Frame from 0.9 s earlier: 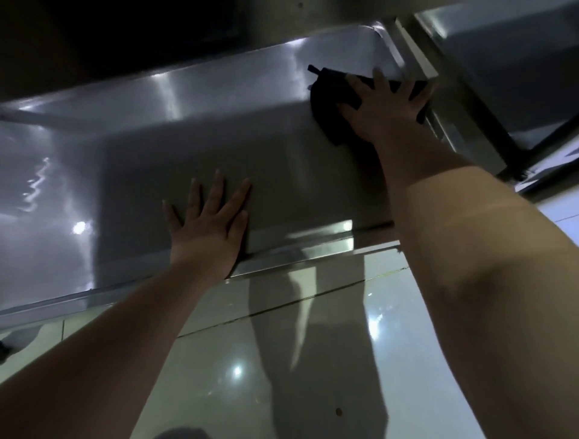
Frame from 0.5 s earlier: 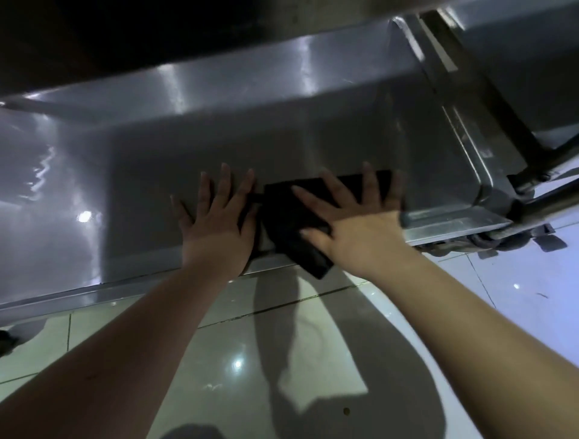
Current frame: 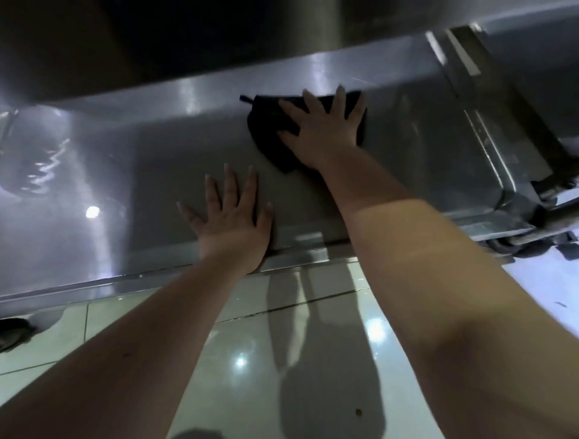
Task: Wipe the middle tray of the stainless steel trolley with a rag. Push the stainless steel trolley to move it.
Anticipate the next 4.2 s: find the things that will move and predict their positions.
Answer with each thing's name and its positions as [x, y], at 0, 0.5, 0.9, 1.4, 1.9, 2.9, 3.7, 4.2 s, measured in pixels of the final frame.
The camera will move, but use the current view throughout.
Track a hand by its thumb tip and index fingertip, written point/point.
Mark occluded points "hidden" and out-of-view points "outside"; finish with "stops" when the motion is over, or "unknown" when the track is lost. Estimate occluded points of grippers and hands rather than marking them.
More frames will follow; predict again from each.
dark folded rag: [299, 125] [354, 204] [173, 232] [195, 241] hidden hidden hidden hidden
left hand: [265, 202]/[248, 167] [221, 186]/[222, 162] [118, 221]/[129, 200] [181, 249]/[174, 209] unknown
right hand: [279, 131]/[284, 101] [324, 216]/[332, 175] [154, 234]/[161, 201] [212, 242]/[218, 216] unknown

